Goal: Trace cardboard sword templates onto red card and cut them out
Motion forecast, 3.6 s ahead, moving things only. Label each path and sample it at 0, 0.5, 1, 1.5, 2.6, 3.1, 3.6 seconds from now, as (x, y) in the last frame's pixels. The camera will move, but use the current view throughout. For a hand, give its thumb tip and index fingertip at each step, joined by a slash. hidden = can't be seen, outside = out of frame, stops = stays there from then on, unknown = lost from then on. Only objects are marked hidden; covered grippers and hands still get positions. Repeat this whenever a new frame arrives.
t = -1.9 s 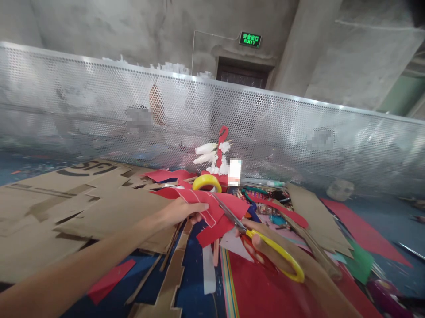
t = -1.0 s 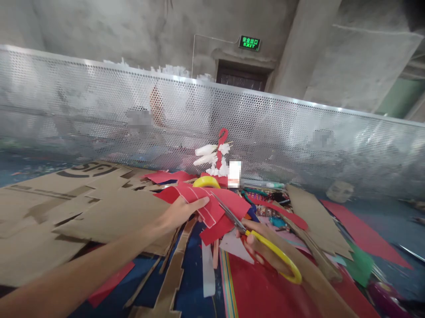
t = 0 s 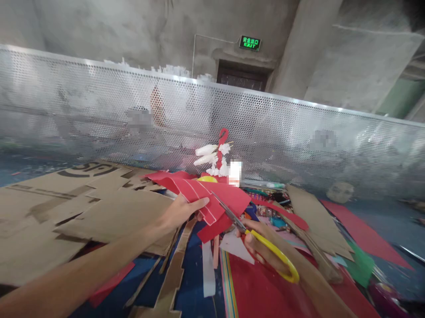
yellow-handled scissors: (255, 238) (252, 237) (264, 239) (269, 242) (268, 246) (268, 246) (267, 242)
red card with white traced outline: (209, 202) (208, 200) (212, 208) (211, 216) hidden (209, 225) (210, 218)
left hand: (210, 198)/(202, 209) (209, 195)/(205, 198) (207, 195)/(207, 193) (208, 205)/(213, 201) unknown
right hand: (245, 232)/(240, 238) (242, 233)/(238, 239) (261, 240)/(245, 236) (269, 245)/(254, 248) (260, 252)/(256, 252) (257, 254)/(256, 252) (258, 248)/(253, 247)

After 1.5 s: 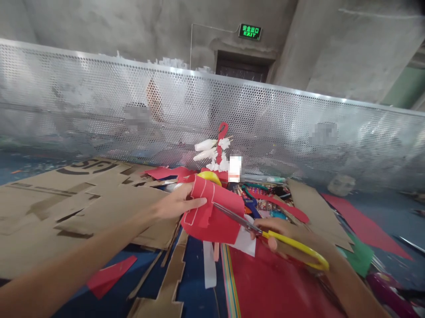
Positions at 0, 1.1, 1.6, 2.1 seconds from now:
red card with white traced outline: (211, 210) hidden (209, 220) (210, 213)
right hand: (269, 238)/(255, 242) (260, 246)/(256, 245) (258, 247)/(256, 245) (258, 241)/(253, 241)

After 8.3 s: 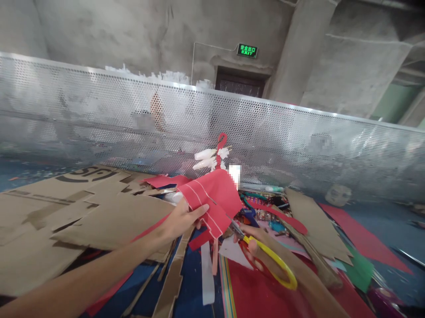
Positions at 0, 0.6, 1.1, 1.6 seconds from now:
yellow-handled scissors: hidden hidden (255, 247) (265, 254)
left hand: (209, 205)/(202, 214) (211, 208)/(202, 220) (212, 212)/(200, 225) (209, 213)/(203, 221)

